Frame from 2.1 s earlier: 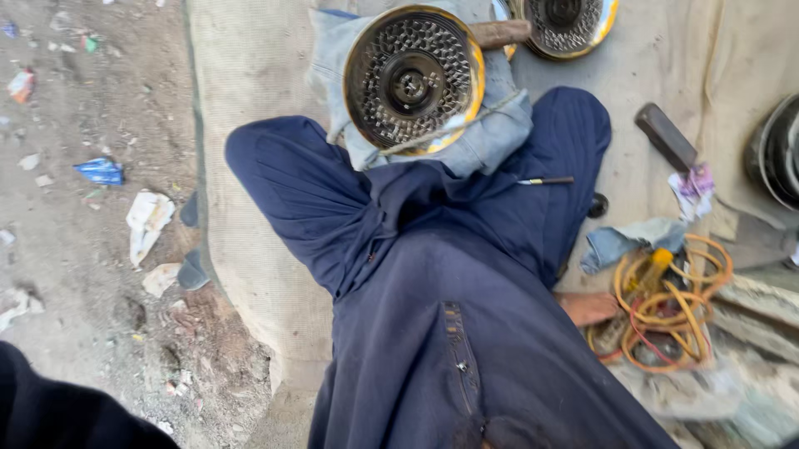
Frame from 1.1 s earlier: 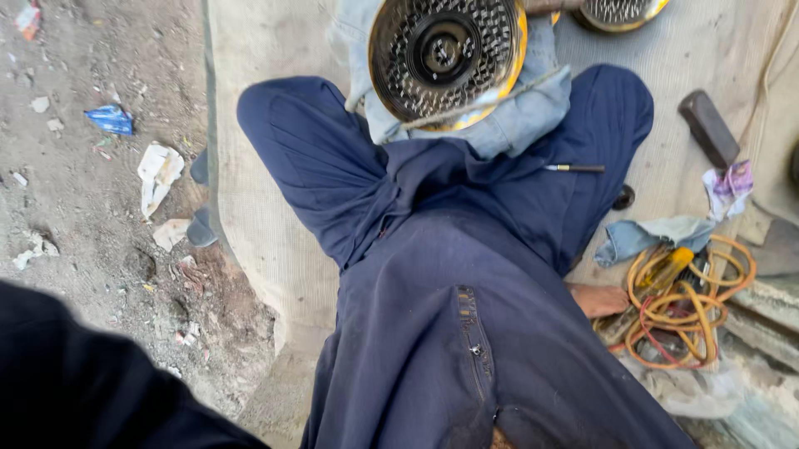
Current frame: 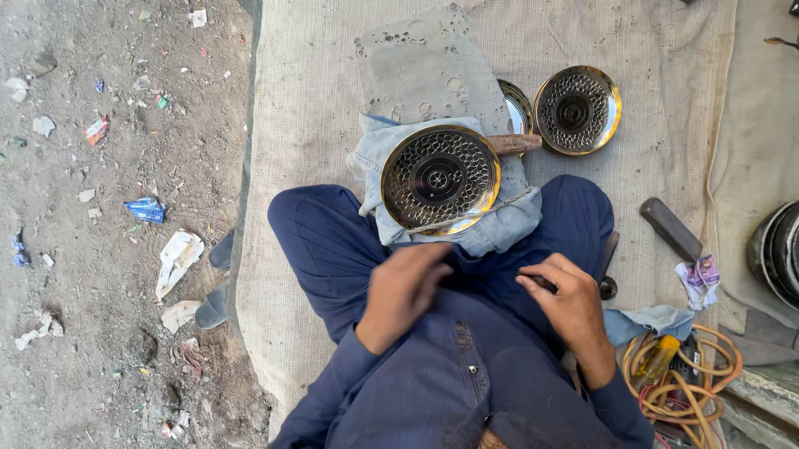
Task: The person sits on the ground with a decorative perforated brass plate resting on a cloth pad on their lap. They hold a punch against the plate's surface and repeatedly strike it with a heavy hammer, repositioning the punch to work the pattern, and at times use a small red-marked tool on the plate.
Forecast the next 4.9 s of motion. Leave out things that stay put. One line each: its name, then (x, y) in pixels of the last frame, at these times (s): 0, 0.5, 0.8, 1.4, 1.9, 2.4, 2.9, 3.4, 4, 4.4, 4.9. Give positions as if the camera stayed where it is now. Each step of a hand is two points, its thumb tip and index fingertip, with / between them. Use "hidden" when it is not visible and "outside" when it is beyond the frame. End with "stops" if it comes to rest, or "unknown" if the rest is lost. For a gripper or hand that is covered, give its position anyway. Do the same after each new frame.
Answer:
long dark hammering bar: (607, 254) (607, 254) (599, 279) (637, 264) (626, 204) (559, 184) (561, 192) (595, 218) (577, 221) (581, 227) (570, 265)
dark punch with red tip: hidden (407, 208) (395, 184) (395, 163) (407, 169) (407, 176) (410, 176) (446, 161) (447, 161) (455, 161) (472, 184)
left hand: (438, 273)/(440, 249) (407, 205)/(411, 192) (409, 185)/(403, 177) (414, 162)/(388, 143) (424, 173)/(403, 151) (426, 171)/(404, 158) (432, 171)/(411, 151) (450, 181)/(447, 151) (450, 181)/(447, 150) (454, 184)/(458, 154) (463, 202)/(485, 183)
right hand: (522, 282)/(526, 269) (608, 251)/(609, 247) (575, 301)/(597, 292) (601, 270)/(607, 278) (576, 216)/(603, 195) (518, 179)/(486, 133) (516, 188)/(479, 139) (535, 220)/(558, 162) (524, 226)/(545, 171) (521, 237)/(541, 184) (519, 263)/(555, 227)

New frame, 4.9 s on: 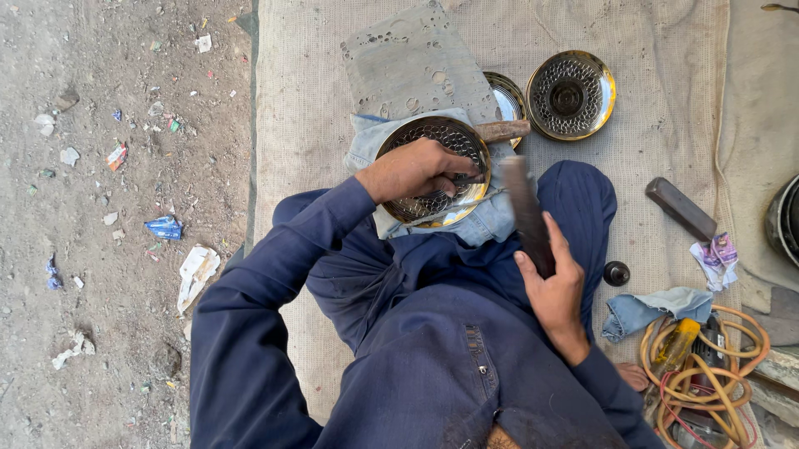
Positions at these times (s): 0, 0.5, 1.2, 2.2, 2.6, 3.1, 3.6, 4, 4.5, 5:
long dark hammering bar: (534, 234) (538, 240) (532, 191) (503, 153) (518, 169) (514, 170) (509, 169) (514, 155) (475, 156) (516, 153)
dark punch with red tip: (464, 176) (462, 175) (445, 157) (406, 168) (404, 170) (399, 174) (402, 175) (366, 130) (356, 156) (411, 166)
left hand: (456, 194)/(477, 174) (455, 192)/(477, 169) (443, 179)/(450, 149) (419, 169)/(403, 154) (420, 169)/(402, 152) (418, 171)/(396, 154) (421, 170)/(406, 158) (379, 126)/(361, 118) (369, 151)/(352, 147) (429, 172)/(410, 154)
right hand: (518, 251)/(551, 213) (520, 255)/(556, 220) (516, 213)/(538, 161) (495, 183)/(477, 124) (499, 193)/(471, 143) (492, 192)/(463, 143) (494, 188)/(457, 143) (495, 176)/(508, 143) (465, 181)/(482, 144) (509, 181)/(517, 120)

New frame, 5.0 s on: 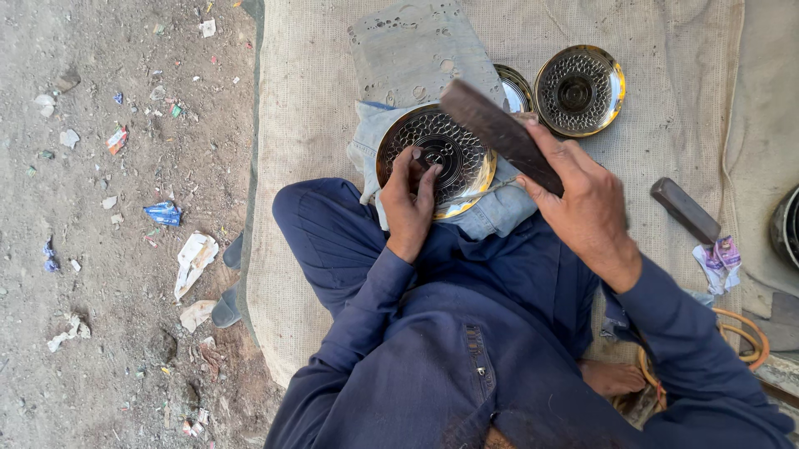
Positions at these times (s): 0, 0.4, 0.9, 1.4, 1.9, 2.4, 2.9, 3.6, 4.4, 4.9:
long dark hammering bar: (527, 155) (527, 151) (546, 165) (556, 166) (537, 166) (537, 176) (538, 221) (541, 242) (542, 216) (526, 170)
dark punch with red tip: (417, 162) (415, 162) (426, 164) (429, 150) (431, 153) (441, 152) (471, 167) (471, 172) (470, 168) (433, 153)
left hand: (435, 169)/(417, 150) (438, 165)/(415, 150) (447, 170)/(433, 149) (444, 167)/(431, 139) (448, 170)/(435, 143) (454, 175)/(446, 148) (464, 188)/(481, 156) (466, 193)/(488, 167) (458, 190)/(479, 162) (440, 172)/(433, 145)
right hand: (518, 183)/(530, 121) (524, 167)/(486, 123) (527, 188)/(503, 137) (550, 199)/(569, 138) (523, 197)/(530, 134) (531, 205)/(527, 149) (531, 241)/(561, 195) (522, 257)/(559, 223) (528, 236)/(554, 192) (519, 200)/(514, 144)

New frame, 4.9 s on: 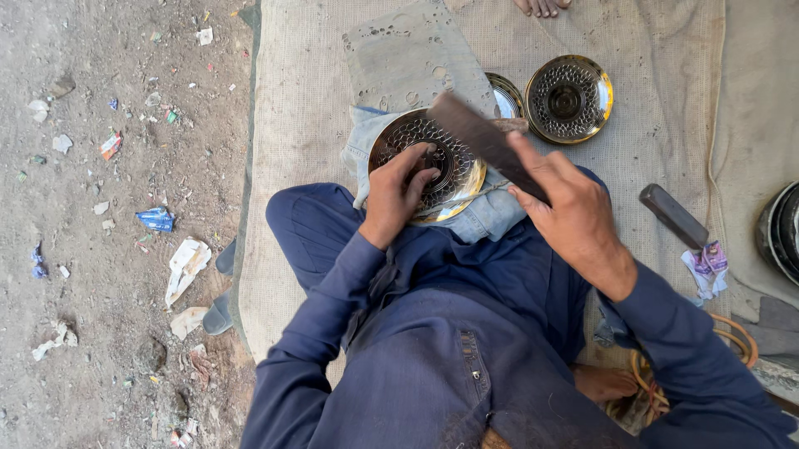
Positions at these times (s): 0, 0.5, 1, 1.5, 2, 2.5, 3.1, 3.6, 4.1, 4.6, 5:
long dark hammering bar: (519, 167) (519, 172) (513, 196) (539, 237) (527, 247) (535, 208) (510, 168) (502, 166) (499, 171) (540, 161) (556, 218)
dark punch with red tip: (427, 153) (440, 160) (453, 167) (466, 174) (471, 182) (453, 157) (407, 163) (395, 175) (399, 164) (404, 151) (478, 145)
left hand: (435, 173)/(427, 146) (412, 177)/(397, 169) (408, 182)/(389, 163) (455, 190)/(483, 168) (457, 196)/(489, 177) (448, 182)/(461, 152) (425, 169)/(412, 148) (412, 171)/(398, 166) (408, 178)/(389, 166) (422, 157)/(406, 138) (466, 163)/(494, 131)
right hand: (513, 198)/(506, 142) (507, 177)/(445, 150) (508, 214)/(484, 160) (523, 256)/(558, 217) (511, 267)/(548, 227) (517, 227)/(546, 180) (498, 190)/(480, 133) (497, 181)/(447, 142) (470, 178)/(417, 160) (525, 195)/(549, 136) (539, 239)/(576, 202)

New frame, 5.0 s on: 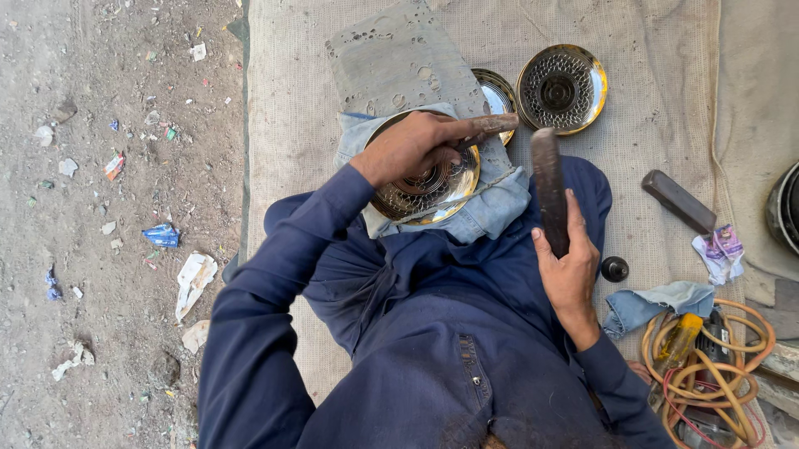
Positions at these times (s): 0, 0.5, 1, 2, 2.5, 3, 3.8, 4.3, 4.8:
long dark hammering bar: (552, 210) (534, 200) (525, 149) (535, 156) (537, 147) (545, 194) (543, 228) (537, 190) (516, 155)
dark punch with red tip: (467, 141) (464, 142) (433, 131) (404, 150) (432, 135) (453, 139) (469, 161) (447, 136) (411, 147)
left hand: (456, 160)/(482, 126) (452, 162)/(480, 129) (439, 151)/(437, 119) (427, 147)/(405, 127) (441, 152)/(436, 122) (455, 159)/(467, 125) (456, 171)/(484, 154) (449, 161)/(455, 127) (429, 156)/(417, 131)
right hand: (536, 232)/(570, 192) (523, 222)/(551, 177) (514, 180)/(524, 119) (513, 163)/(471, 116) (528, 186)/(524, 121) (528, 214)/(553, 159) (518, 247)/(559, 210) (527, 205)/(543, 152) (514, 189)/(501, 130)

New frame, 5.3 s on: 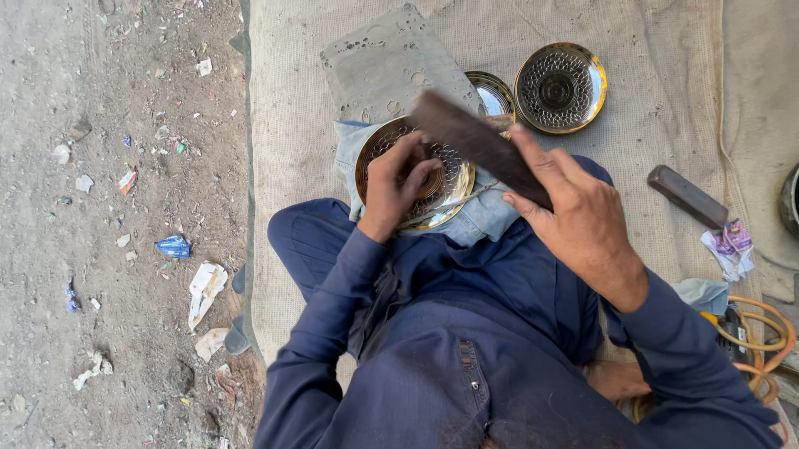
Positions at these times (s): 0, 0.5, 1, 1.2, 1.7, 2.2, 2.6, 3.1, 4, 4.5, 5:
long dark hammering bar: (509, 168) (536, 189) (533, 226) (540, 236) (526, 245) (479, 192) (506, 172) (544, 209) (540, 164) (501, 146) (533, 160)
dark punch with red tip: (418, 148) (448, 147) (465, 166) (465, 176) (464, 170) (362, 113) (368, 138) (457, 151) (430, 137) (404, 152) (425, 139)
left hand: (434, 163)/(427, 137) (448, 170)/(453, 137) (453, 182)/(478, 156) (451, 192)/(480, 172) (451, 177)/(483, 161) (377, 116)/(360, 85) (385, 144)/(367, 120) (449, 167)/(470, 136) (440, 155)/(434, 123) (427, 157)/(408, 135) (435, 158)/(427, 128)
right hand: (508, 200)/(518, 129) (515, 210)/(546, 152) (505, 256)/(538, 210) (512, 261)/(549, 221) (508, 269)/(541, 230) (463, 210)/(475, 179) (486, 197)/(506, 158) (531, 228)/(561, 184) (519, 179)/(518, 115) (493, 172)/(469, 115) (519, 189)/(520, 121)

